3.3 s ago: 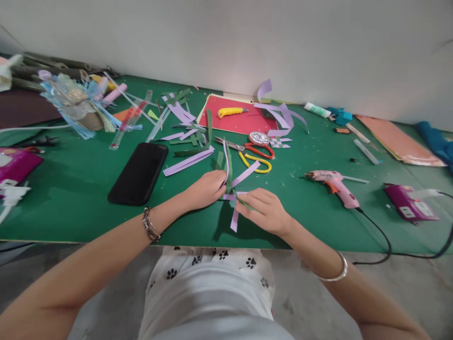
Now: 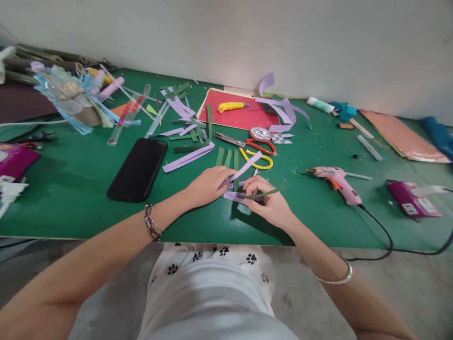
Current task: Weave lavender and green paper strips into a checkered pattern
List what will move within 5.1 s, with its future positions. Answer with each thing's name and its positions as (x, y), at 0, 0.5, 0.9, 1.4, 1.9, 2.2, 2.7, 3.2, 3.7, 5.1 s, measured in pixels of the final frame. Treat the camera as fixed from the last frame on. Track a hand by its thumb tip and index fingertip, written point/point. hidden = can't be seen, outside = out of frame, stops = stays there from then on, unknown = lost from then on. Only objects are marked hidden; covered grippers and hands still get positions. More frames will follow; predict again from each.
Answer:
lavender paper strip: (242, 170) (242, 184) (232, 185) (228, 187) (240, 186) (229, 185) (228, 188) (225, 188) stops
green paper strip: (258, 195) (250, 220) (244, 175) (236, 169) (237, 170) (237, 170) (232, 169) (233, 168) stops
left hand: (227, 184)/(235, 178) (232, 191)/(237, 181) (233, 200)/(235, 181) (232, 201)/(231, 183) (218, 196)/(225, 173) (218, 197)/(224, 183) (219, 197)/(222, 189) (217, 195)/(222, 188) (220, 193)/(221, 188) unknown
right hand: (244, 199)/(249, 200) (247, 194)/(243, 201) (237, 184)/(242, 189) (235, 181)/(239, 186) (246, 195)/(249, 191) (237, 202)/(237, 190) (239, 198)/(236, 191) (236, 201)/(232, 194) (231, 200)/(232, 192) (230, 197)/(228, 197)

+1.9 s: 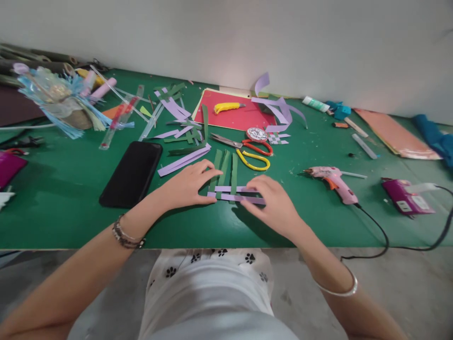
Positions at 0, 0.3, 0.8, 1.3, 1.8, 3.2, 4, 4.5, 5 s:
lavender paper strip: (237, 189) (225, 188) (225, 191) (222, 191) (222, 191) (219, 190) (221, 190) (242, 197) (242, 197)
left hand: (215, 199)/(222, 176) (216, 200)/(221, 186) (216, 200)/(219, 191) stops
right hand: (243, 198)/(246, 194) (234, 205)/(234, 193) (236, 200)/(233, 193) (233, 203)/(229, 196) (229, 202)/(229, 195) (227, 200)/(225, 199) (227, 201)/(226, 199) (235, 186)/(223, 186) (226, 164)/(226, 165)

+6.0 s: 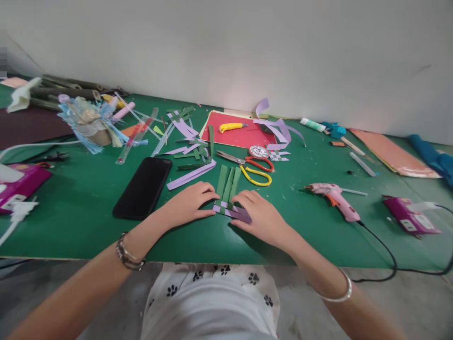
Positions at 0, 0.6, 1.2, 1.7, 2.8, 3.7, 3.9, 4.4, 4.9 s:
lavender paper strip: (234, 207) (226, 205) (229, 205) (241, 207) (241, 207) (248, 207) stops
lavender paper strip: (237, 214) (237, 213) (241, 213) (239, 213) (239, 213) (247, 214) stops
left hand: (214, 211)/(218, 200) (217, 214)/(220, 208) (219, 218)/(224, 202) (218, 252)/(229, 217) (209, 251)/(222, 215) (208, 248)/(220, 214) stops
right hand: (232, 220)/(231, 206) (234, 219)/(231, 212) (240, 217)/(237, 212) (235, 242)/(233, 210) (248, 233)/(242, 212) (261, 211)/(267, 199) (263, 214)/(270, 207) (271, 214)/(282, 202) (270, 212)/(276, 198)

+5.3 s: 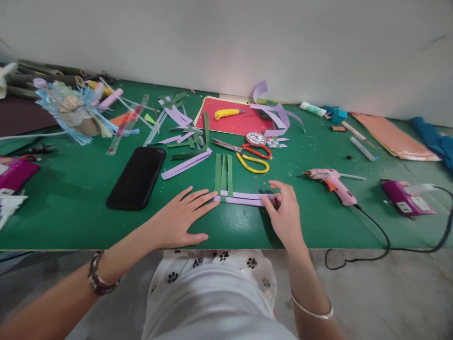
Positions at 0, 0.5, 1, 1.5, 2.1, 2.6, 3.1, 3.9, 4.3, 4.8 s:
lavender paper strip: (244, 202) (244, 201) (245, 201) (245, 202) (246, 202) (246, 202) (247, 202) (246, 202) (235, 200) (235, 200)
left hand: (206, 234)/(219, 203) (206, 234)/(218, 203) (221, 236)/(231, 204) (223, 238)/(231, 204) (228, 229)/(234, 196) (222, 225)/(235, 194) (221, 229)/(234, 197) (218, 231)/(233, 204) stops
right hand: (265, 195)/(267, 185) (264, 195)/(263, 189) (264, 195)/(262, 189) (263, 195)/(260, 190) (263, 196)/(259, 191) (264, 196)/(259, 192) (262, 196)/(261, 190) (256, 195)/(254, 189) (238, 195)/(246, 203) (237, 194)/(238, 197)

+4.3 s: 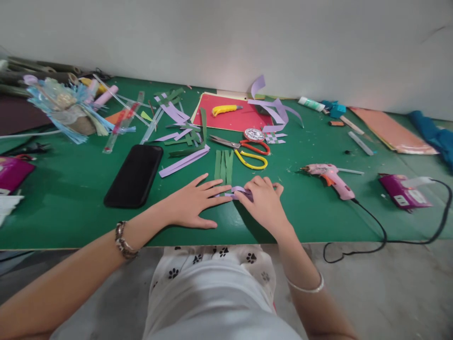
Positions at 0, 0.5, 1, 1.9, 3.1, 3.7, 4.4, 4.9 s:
lavender paper strip: (239, 189) (237, 189) (228, 190) (238, 190) (232, 187) (232, 188) (236, 189) (236, 191)
left hand: (217, 227)/(232, 199) (217, 226)/(231, 199) (217, 225)/(232, 198) (217, 224)/(232, 199) (220, 196)/(219, 187) (226, 199)/(226, 183) (227, 198)/(225, 191) (227, 199)/(225, 190)
right hand: (236, 192)/(245, 199) (235, 190)/(237, 194) (231, 184)/(232, 188) (241, 191)/(239, 195) (239, 182)/(238, 192) (237, 184)/(234, 188) (241, 190)/(232, 194) (241, 189)/(237, 194)

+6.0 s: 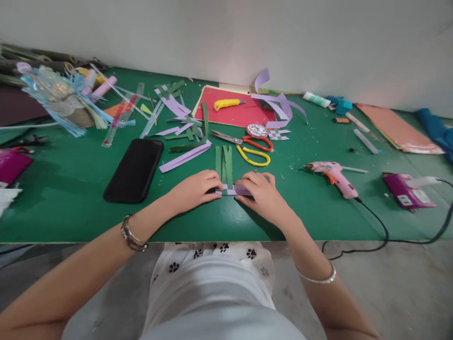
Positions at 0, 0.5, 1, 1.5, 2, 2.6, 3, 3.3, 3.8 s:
left hand: (222, 194)/(222, 192) (222, 195)/(220, 189) (183, 165)/(181, 162) (216, 190)/(223, 177) (221, 223)/(228, 191) (223, 226)/(227, 191) (222, 223)/(229, 191) stops
right hand: (237, 195)/(236, 190) (235, 194)/(235, 192) (236, 192)/(235, 188) (248, 181)/(225, 175) (238, 181)/(225, 176) (233, 167)/(223, 169) (231, 163)/(227, 163) (235, 161)/(231, 143) (233, 161)/(233, 160)

